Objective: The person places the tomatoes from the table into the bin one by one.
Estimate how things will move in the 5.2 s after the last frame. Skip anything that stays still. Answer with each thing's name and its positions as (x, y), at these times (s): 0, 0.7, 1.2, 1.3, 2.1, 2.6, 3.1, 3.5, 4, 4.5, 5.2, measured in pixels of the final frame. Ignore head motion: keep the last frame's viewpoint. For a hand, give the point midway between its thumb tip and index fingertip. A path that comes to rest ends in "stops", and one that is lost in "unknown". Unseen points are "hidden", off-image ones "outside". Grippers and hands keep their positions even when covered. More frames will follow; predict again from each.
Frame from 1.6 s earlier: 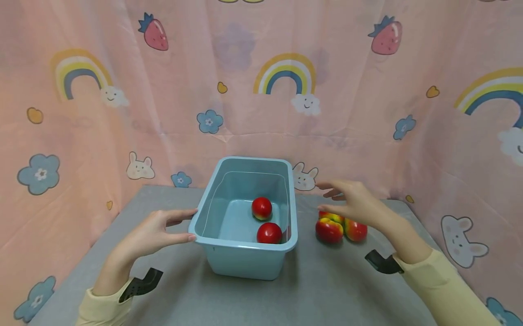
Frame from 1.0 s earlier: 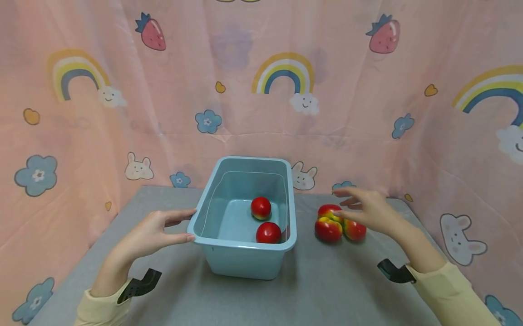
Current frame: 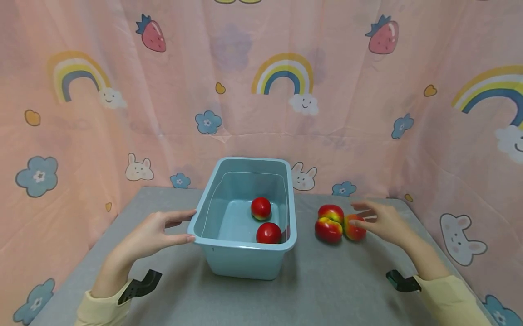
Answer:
red-orange tomato with green stem: (355, 228) (355, 228) (355, 228) (355, 228) (354, 227) (355, 229) (358, 230) (357, 229) (355, 225) (348, 220) (336, 214)
right hand: (357, 213) (364, 218) (362, 221) (361, 221) (357, 222) (358, 223) (362, 224) (362, 223) (360, 221) (354, 218) (344, 212)

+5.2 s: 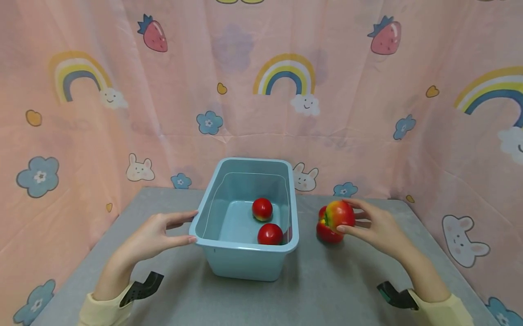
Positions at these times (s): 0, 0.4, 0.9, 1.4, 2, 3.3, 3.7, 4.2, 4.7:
red-orange tomato with green stem: (339, 216) (335, 213) (327, 210) (318, 206) (304, 201) (274, 190) hidden hidden hidden
right hand: (346, 213) (343, 211) (335, 207) (325, 203) (312, 198) (280, 189) (278, 187) (297, 192) (314, 197)

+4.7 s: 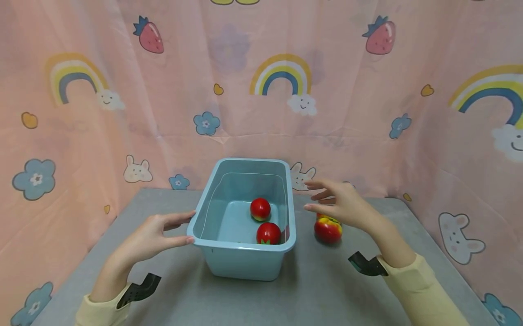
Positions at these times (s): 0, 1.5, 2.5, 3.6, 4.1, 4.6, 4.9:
red tomato with yellow top: (328, 231) (328, 231) (328, 230) (327, 232) (328, 228) (326, 222) (325, 218)
right hand: (311, 196) (343, 219) (340, 227) (336, 229) (337, 227) (335, 221) (334, 217)

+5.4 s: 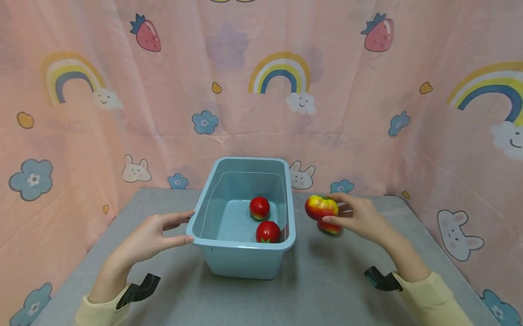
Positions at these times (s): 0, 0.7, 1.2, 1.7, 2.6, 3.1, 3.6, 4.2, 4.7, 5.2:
red tomato with yellow top: (321, 208) (313, 197) (303, 190) (294, 187) (269, 182) (236, 232) stops
right hand: (330, 208) (322, 197) (313, 190) (303, 189) (278, 182) (276, 182) (288, 186) (308, 191) (319, 196) (327, 202)

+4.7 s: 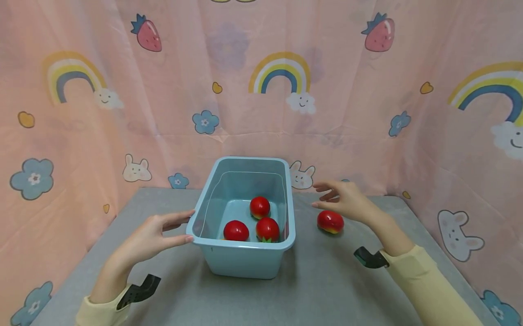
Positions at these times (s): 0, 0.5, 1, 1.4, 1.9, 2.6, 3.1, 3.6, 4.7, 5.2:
right hand: (319, 196) (327, 202) (332, 207) (339, 211) (345, 212) (341, 216) stops

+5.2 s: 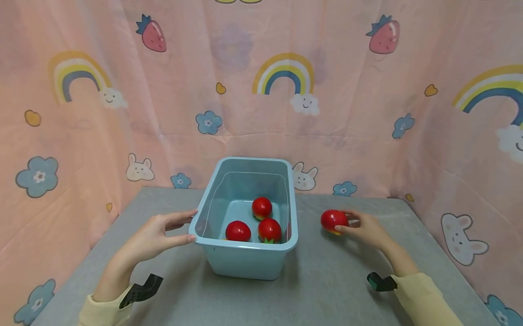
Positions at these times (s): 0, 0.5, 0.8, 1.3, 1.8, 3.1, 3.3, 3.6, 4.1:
red tomato with yellowish underside: (334, 222) (334, 219) (334, 217) (332, 211) (327, 206) (309, 189) (305, 187) (300, 184) hidden
right hand: (345, 219) (345, 217) (345, 216) (342, 210) (339, 205) (321, 189) (317, 186) (311, 183) unknown

